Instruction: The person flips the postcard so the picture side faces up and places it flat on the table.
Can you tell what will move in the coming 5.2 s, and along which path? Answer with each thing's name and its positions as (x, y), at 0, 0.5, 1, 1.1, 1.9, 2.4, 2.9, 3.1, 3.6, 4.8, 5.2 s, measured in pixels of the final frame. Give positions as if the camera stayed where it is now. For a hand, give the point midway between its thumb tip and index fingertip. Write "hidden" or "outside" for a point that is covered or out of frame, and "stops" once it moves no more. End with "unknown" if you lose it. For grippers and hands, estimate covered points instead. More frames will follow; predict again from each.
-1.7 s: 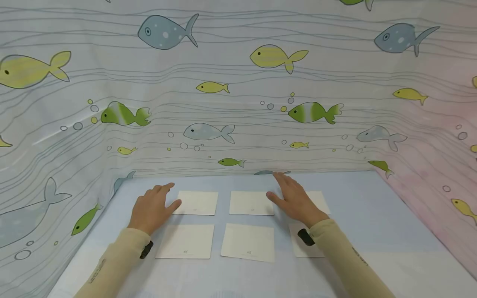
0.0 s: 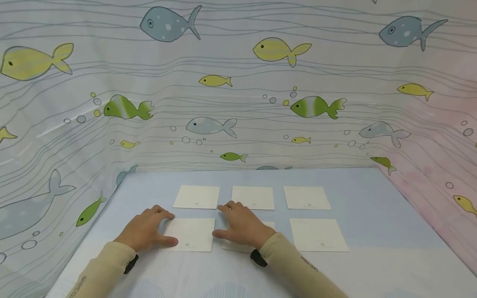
left hand: (170, 232) (170, 233) (169, 232) (168, 230) (161, 222) (161, 221) (161, 219) (160, 219) (158, 223) (158, 247) (161, 243)
right hand: (210, 222) (203, 228) (204, 230) (204, 230) (203, 229) (204, 221) (205, 221) (205, 221) (204, 225) (202, 249) (203, 243)

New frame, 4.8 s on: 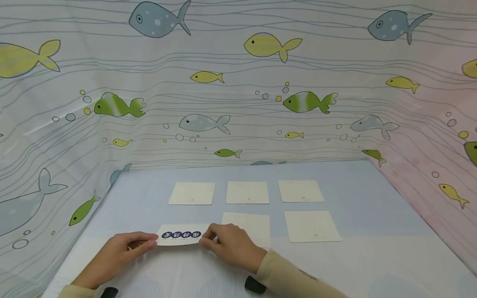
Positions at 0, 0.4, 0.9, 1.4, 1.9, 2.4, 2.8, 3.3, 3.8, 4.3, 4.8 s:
left hand: (152, 243) (155, 239) (156, 236) (156, 234) (156, 228) (176, 218) (204, 220) (223, 221) (224, 226) (224, 217) (223, 215)
right hand: (195, 244) (196, 238) (196, 237) (199, 238) (199, 237) (216, 223) (238, 219) (258, 221) (263, 227) (264, 225) (266, 220)

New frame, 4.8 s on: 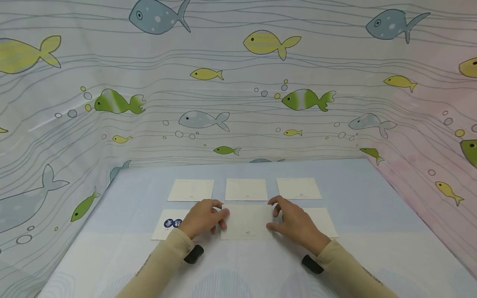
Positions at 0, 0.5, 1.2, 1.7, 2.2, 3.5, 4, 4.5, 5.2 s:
left hand: (222, 211) (222, 211) (225, 210) (228, 219) (227, 230) (225, 234) (225, 231) (227, 216) (256, 205)
right hand: (265, 217) (264, 214) (266, 212) (266, 217) (264, 228) (264, 236) (267, 237) (284, 225) (311, 212)

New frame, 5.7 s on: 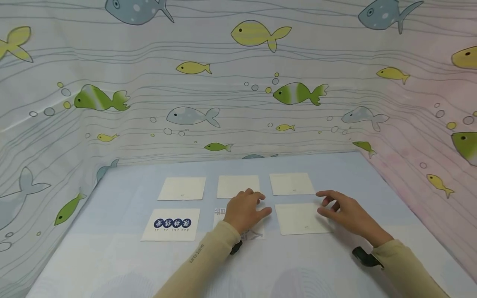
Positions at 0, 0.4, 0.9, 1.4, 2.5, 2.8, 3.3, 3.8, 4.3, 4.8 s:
pink postcard with red characters and white back: (303, 219) (303, 219) (303, 219) (302, 218) (303, 217) (303, 218) (303, 218) (303, 216) (302, 211) (304, 206)
left hand: (264, 206) (274, 212) (277, 217) (277, 216) (276, 211) (277, 211) (277, 209) (279, 204) (281, 202) (284, 203)
right hand: (314, 204) (315, 203) (315, 210) (314, 215) (317, 212) (318, 205) (319, 206) (319, 205) (321, 200) (323, 201)

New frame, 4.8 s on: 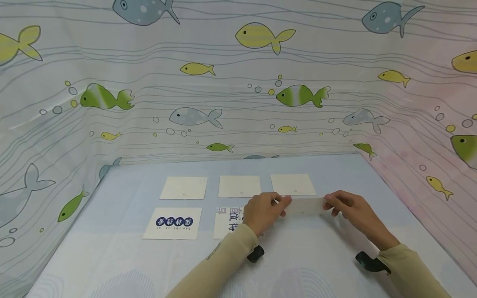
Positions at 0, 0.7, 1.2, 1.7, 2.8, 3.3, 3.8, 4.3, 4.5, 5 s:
pink postcard with red characters and white back: (305, 206) (308, 213) (306, 221) (304, 220) stops
left hand: (285, 203) (288, 217) (287, 231) (287, 233) (285, 233) (282, 231) (284, 230) (280, 210) (275, 195) (272, 180)
right hand: (324, 201) (327, 213) (328, 225) (324, 228) (321, 230) (324, 227) (323, 225) (323, 226) (324, 224) (322, 210)

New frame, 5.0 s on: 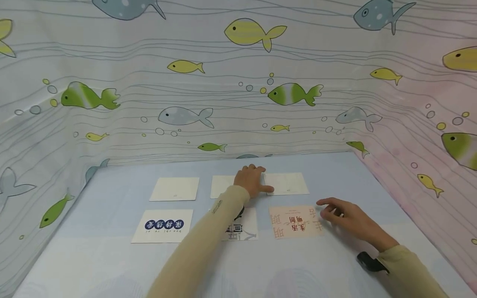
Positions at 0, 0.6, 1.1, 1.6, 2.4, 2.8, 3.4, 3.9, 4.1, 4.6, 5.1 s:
right hand: (315, 210) (308, 185) (300, 180) (298, 181) (299, 179) (300, 178) (303, 174) stops

